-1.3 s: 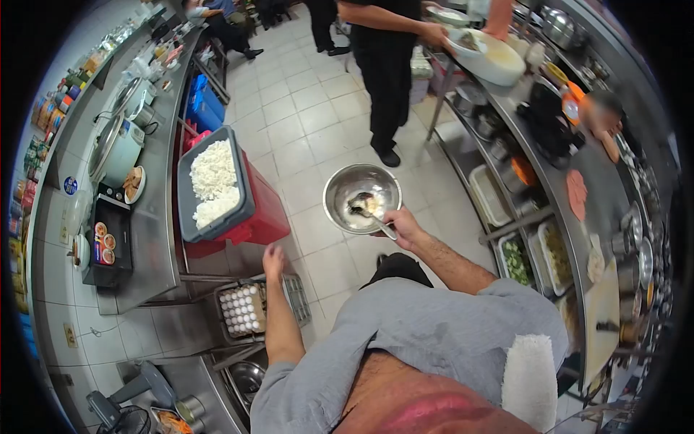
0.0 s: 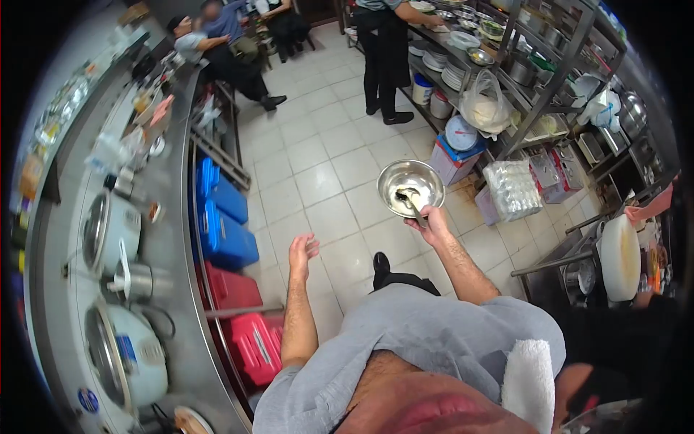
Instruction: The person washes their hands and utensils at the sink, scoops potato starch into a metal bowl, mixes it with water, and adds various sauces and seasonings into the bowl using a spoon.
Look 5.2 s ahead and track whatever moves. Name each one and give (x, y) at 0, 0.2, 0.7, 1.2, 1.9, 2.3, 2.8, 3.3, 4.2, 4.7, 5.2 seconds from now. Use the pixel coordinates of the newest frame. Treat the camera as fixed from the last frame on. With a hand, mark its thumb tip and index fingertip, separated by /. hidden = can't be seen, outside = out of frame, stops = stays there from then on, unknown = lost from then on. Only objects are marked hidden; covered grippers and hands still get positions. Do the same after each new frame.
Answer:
small steel mixing bowl: (411, 189) (382, 130) (329, 69) (322, 30) (316, 5) outside outside outside outside outside outside
metal spoon: (413, 207) (386, 146) (331, 77) (323, 35) (317, 9) outside outside outside outside outside outside
left hand: (306, 240)/(310, 238) (299, 254)/(299, 258) (280, 177)/(282, 180) (283, 81)/(284, 83) (279, 53)/(278, 55) (299, 31)/(299, 33) (302, 15)/(301, 16) outside outside outside outside
right hand: (421, 210)/(415, 199) (393, 147)/(390, 140) (335, 74)/(340, 72) (325, 33)/(325, 35) (318, 7)/(318, 9) outside outside outside outside outside outside

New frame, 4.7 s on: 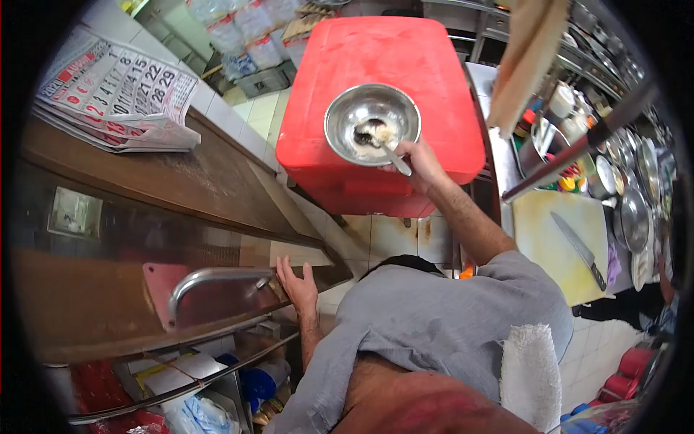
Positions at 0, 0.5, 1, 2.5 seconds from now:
small steel mixing bowl: (372, 124) (295, 83) (263, 71) outside
metal spoon: (387, 152) (307, 97) (271, 82) (356, 5)
brown wooden door with metal handle: (184, 255) (160, 229) (160, 229) hidden
left hand: (307, 266)/(286, 256) (249, 224)/(242, 220) (230, 123)/(232, 119) outside
right hand: (396, 150)/(388, 128) (315, 96)/(309, 97) (273, 77)/(277, 71) (368, 1)/(378, 5)

